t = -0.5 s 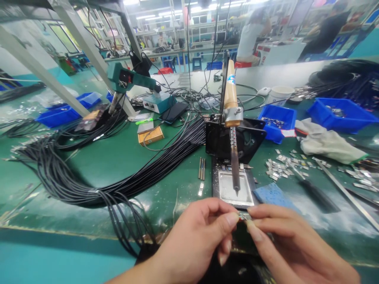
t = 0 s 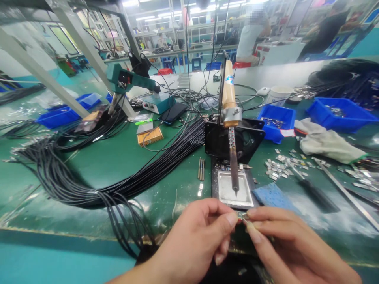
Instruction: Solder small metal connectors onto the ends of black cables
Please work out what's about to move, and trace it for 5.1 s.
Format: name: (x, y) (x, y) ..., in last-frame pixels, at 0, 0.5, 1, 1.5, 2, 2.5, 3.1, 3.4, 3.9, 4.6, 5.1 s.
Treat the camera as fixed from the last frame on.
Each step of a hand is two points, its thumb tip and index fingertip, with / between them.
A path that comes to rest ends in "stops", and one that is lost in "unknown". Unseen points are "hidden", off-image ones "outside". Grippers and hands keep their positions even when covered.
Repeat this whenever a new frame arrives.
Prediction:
small metal connector: (241, 212) (239, 207) (238, 201) (239, 199) (238, 198) (238, 196) (238, 196) (239, 195) (239, 195) (238, 195) (242, 209)
black cable with exposed colored wires: (238, 222) (235, 214) (233, 206) (235, 204) (234, 203) (235, 202) (235, 202) (235, 202) (236, 201) (233, 201) (238, 217)
left hand: (240, 211)/(235, 226) (236, 203)/(233, 218) (234, 195)/(231, 210) (236, 194)/(233, 209) (234, 193)/(231, 206) (235, 193)/(233, 207) (234, 192)/(234, 206) (234, 192)/(231, 206) (235, 192)/(233, 206) (232, 192)/(231, 208) (235, 203)/(235, 218)

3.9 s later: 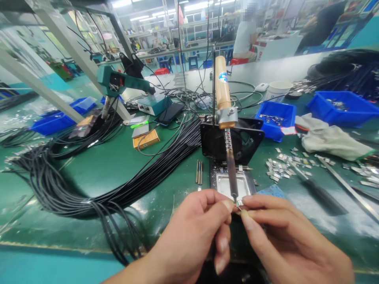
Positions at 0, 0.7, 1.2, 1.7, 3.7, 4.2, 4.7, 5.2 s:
small metal connector: (239, 203) (238, 202) (243, 218) (243, 227) hidden (238, 211) (237, 207) (238, 204)
black cable with exposed colored wires: (236, 210) (233, 209) (239, 227) (244, 258) (237, 256) (235, 242) (234, 236) (234, 235)
left hand: (234, 200)/(233, 215) (231, 200)/(230, 217) (235, 211)/(235, 228) (244, 224)/(241, 236) (237, 220)/(236, 235) (236, 208)/(234, 223) (235, 203)/(234, 218) (235, 204)/(233, 219)
right hand: (248, 216)/(247, 223) (246, 223)/(248, 225) (254, 224)/(255, 232) (250, 227)/(256, 236) unknown

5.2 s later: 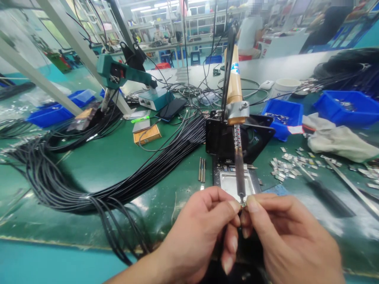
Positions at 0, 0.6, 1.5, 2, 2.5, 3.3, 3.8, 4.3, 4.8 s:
small metal connector: (244, 204) (244, 204) (244, 204) (244, 205) (246, 242) hidden hidden hidden (249, 221)
black cable with exposed colored wires: (241, 235) (242, 236) (240, 236) (241, 237) (249, 283) outside (249, 275) (249, 270) (246, 256)
left hand: (241, 203)/(240, 219) (242, 201)/(242, 219) (241, 202)/(239, 219) (241, 205)/(240, 219) (254, 266)/(254, 244) (256, 258)/(244, 242) (250, 239)/(242, 252) (252, 233)/(242, 250) (252, 223)/(244, 237)
right hand: (248, 204)/(253, 210) (248, 204)/(253, 208) (245, 203)/(249, 208) (247, 204)/(250, 210) (251, 243)/(256, 258) unknown

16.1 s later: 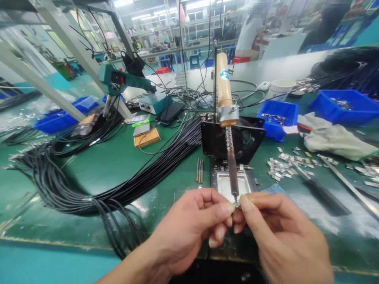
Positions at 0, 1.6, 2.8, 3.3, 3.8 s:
small metal connector: (237, 204) hidden hidden hidden (241, 215)
black cable with exposed colored wires: (230, 234) (260, 273) (239, 253) (237, 250) (234, 242)
left hand: (237, 202)/(231, 214) (249, 243)/(247, 229) (243, 228)/(237, 238) (248, 223)/(239, 234) (243, 213)/(234, 231)

